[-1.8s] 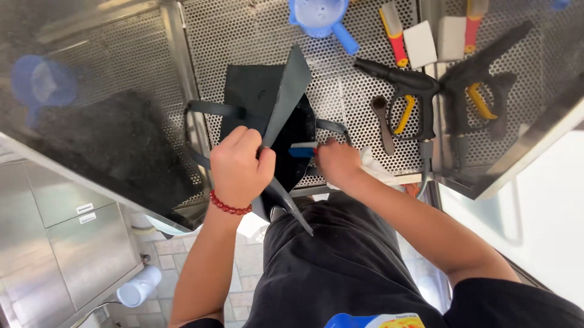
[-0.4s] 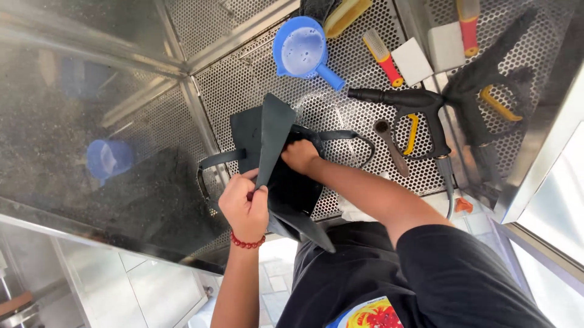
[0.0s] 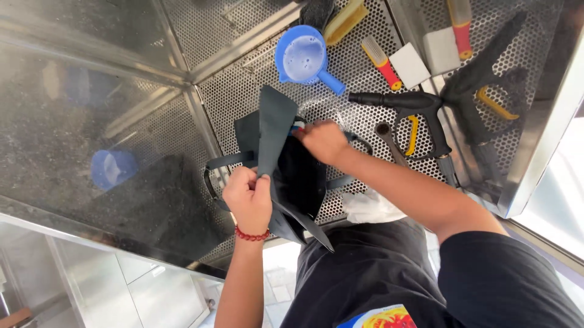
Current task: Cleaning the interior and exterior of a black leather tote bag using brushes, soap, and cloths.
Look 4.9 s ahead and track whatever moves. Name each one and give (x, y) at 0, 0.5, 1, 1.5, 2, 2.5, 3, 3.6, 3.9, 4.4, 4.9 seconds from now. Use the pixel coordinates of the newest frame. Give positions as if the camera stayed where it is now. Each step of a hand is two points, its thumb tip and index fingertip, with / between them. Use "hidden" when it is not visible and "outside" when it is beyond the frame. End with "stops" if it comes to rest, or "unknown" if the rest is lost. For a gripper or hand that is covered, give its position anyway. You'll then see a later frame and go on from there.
black leather tote bag: (281, 166) (284, 161) (283, 159) (274, 161) (271, 158) (272, 160) (273, 166) (271, 163) (272, 164) (267, 169) (249, 166)
blue and red scrub brush: (299, 128) (311, 117) (299, 112) (320, 136) (318, 181) (318, 163) (302, 173) (299, 190) (297, 200) (294, 218) (298, 193)
left hand: (264, 175)/(257, 183) (279, 173)/(270, 182) (285, 174)/(273, 182) (291, 182)/(281, 189) (291, 181)/(283, 190) (274, 193)/(267, 203) (266, 201)/(261, 209) (252, 204)/(247, 209) (250, 208)/(245, 214) (245, 211)/(242, 218) (244, 211)/(242, 218)
right hand: (307, 138)/(298, 129) (319, 126)/(310, 120) (304, 124)/(300, 120) (328, 140)/(328, 133) (329, 189)/(326, 182) (330, 206)/(323, 202) (310, 191)/(311, 189) (279, 198)/(281, 196) (280, 199)/(280, 198) (301, 223)/(308, 218) (312, 207)/(307, 195)

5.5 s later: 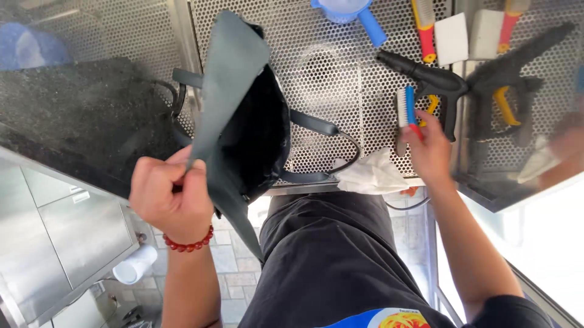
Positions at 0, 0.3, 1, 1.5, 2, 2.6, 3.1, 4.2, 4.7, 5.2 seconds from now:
black leather tote bag: (242, 123) (244, 133) (284, 150) (249, 187) (238, 183) (210, 190) (210, 190) (249, 197) stops
blue and red scrub brush: (409, 113) (384, 117) (400, 120) stops
white cloth: (371, 174) (371, 174) (332, 125) (313, 140) hidden hidden (321, 207) hidden hidden hidden
left hand: (195, 160)/(187, 172) (191, 158)/(184, 170) (266, 194)/(271, 190) (218, 200)/(222, 198) (220, 206)/(213, 217) (191, 198)/(183, 208) (168, 183)/(155, 198) (230, 265)/(233, 247) (227, 263)/(217, 247) (231, 259)/(222, 243)
right hand: (401, 131)/(409, 116) (377, 140)/(395, 120) (306, 166)/(301, 157) (291, 163)/(288, 156) (257, 173)/(257, 169) (260, 198)/(261, 195) (323, 234)/(301, 226) (310, 189)/(332, 184) (351, 180)/(366, 178) (375, 190)/(385, 189)

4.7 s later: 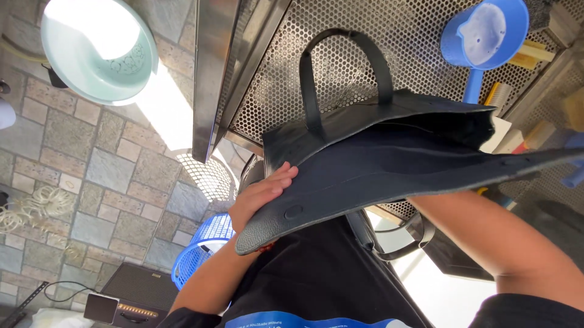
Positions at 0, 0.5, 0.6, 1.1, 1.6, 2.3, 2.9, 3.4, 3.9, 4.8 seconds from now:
black leather tote bag: (370, 159) (367, 160) (368, 160) (361, 161) (377, 141) (348, 123) (358, 142) (371, 202) (369, 165) (437, 180)
white cloth: hidden hidden hidden hidden (336, 202) (320, 208) (353, 209) (363, 215) (373, 221) hidden
left hand: (287, 214)/(282, 192) (298, 213)/(295, 192) (296, 213)/(290, 193) (310, 221)/(301, 200) (289, 196)/(282, 189) (220, 223)/(213, 217) (296, 205)/(289, 203) (283, 230)/(286, 222) (293, 214)/(281, 215) (376, 213)/(370, 205)
right hand: (356, 185)/(363, 189) (362, 202)/(365, 204) (361, 203)/(364, 205) (328, 193)/(330, 195) (350, 208)/(357, 216) (326, 221)/(307, 202) (361, 222)/(343, 213) (417, 211)/(442, 213) (387, 238)/(363, 222) (345, 161)/(344, 147)

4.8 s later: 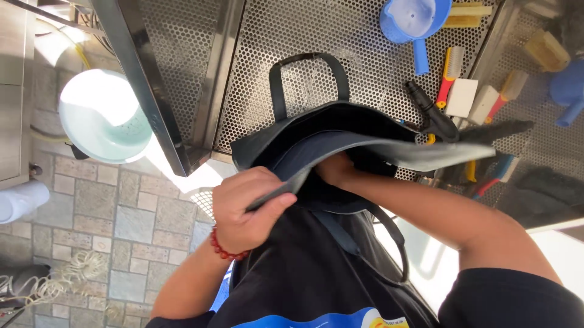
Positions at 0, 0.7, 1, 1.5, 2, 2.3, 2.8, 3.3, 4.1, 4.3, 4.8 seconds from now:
black leather tote bag: (338, 155) (314, 146) (308, 155) (287, 161) (288, 155) (289, 157) (287, 167) (298, 164) (321, 173) (316, 178) (337, 170)
white cloth: hidden (285, 167) (290, 164) (298, 160) (306, 155) (299, 166) (333, 180) (387, 203) (360, 211) (354, 213) (460, 146)
left hand: (294, 196)/(286, 190) (224, 186)/(215, 184) (241, 191)/(232, 186) (235, 190)/(227, 189) (230, 180)/(220, 178) (219, 185)/(208, 181) (237, 219)/(221, 206) (254, 202)/(245, 191) (272, 231)/(267, 223) (262, 234)/(257, 225) (292, 260)/(284, 246)
right hand: (315, 163)/(311, 151) (283, 168)/(281, 164) (256, 176)/(261, 181) (251, 172)/(256, 169) (267, 163)/(270, 159) (307, 172)/(310, 167) (326, 186)/(315, 179) (400, 214)/(384, 213) (334, 186)/(331, 185) (357, 214)/(353, 208) (421, 175)/(399, 159)

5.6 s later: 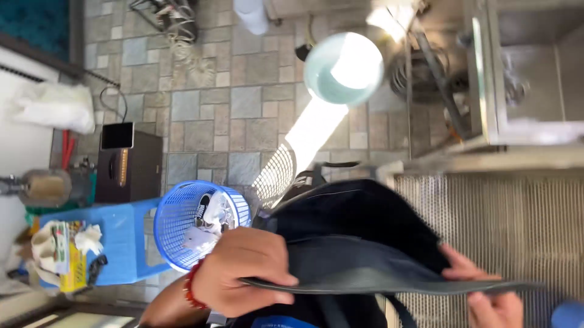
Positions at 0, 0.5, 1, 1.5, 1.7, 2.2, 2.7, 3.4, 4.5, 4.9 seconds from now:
black leather tote bag: (351, 251) (218, 276) (162, 237) (163, 289) (154, 281) (177, 243) (177, 280) (151, 281) (127, 267) (117, 264)
air blow gun with long nozzle: hidden hidden hidden hidden hidden hidden hidden hidden (248, 133) (177, 209)
left hand: (289, 306)/(288, 288) outside/(143, 295) (200, 274)/(190, 284) (113, 323)/(109, 324) (121, 325)/(117, 323) (183, 269)/(187, 256) (132, 308)/(145, 281) (121, 311)/(118, 298) (100, 308)/(103, 298) (105, 286)/(102, 275)
right hand: (474, 289)/(464, 282) (319, 253)/(310, 244) (236, 216)/(255, 171) (220, 240)/(219, 238) (195, 268)/(189, 257) (166, 256)/(179, 257) (230, 228)/(241, 229) (207, 183)/(207, 183) (244, 131)/(241, 141) (173, 234)/(184, 219)

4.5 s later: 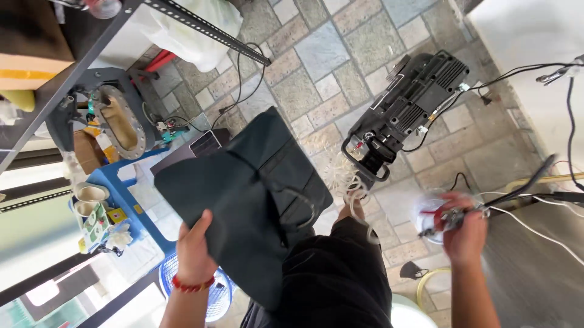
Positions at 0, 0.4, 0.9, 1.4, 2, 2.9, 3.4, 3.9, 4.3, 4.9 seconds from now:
black leather tote bag: (251, 200) (275, 206) (353, 287) (345, 311) (303, 293) (341, 299) (312, 294) (333, 313) outside (324, 266)
air blow gun with long nozzle: (470, 211) (367, 215) (487, 234) (573, 292) (387, 247) (426, 289) (338, 260) (345, 282) (365, 317) (518, 315)
left hand: (204, 213)/(208, 203) (256, 218)/(258, 202) (257, 262)/(231, 246) (401, 208)/(378, 218) (223, 214)/(200, 236) (258, 250)/(268, 230) (229, 270)/(225, 246) (328, 264)/(341, 239) (321, 280)/(316, 274) (291, 244)/(292, 242)
right hand: (469, 206)/(447, 207) (336, 229)/(360, 228) (451, 245)/(473, 256) (513, 290)/(514, 284) (361, 249)/(372, 254) (409, 298)/(423, 305) (345, 276)/(352, 266) (350, 299)/(352, 290) outside/(364, 311) (477, 318)/(504, 310)

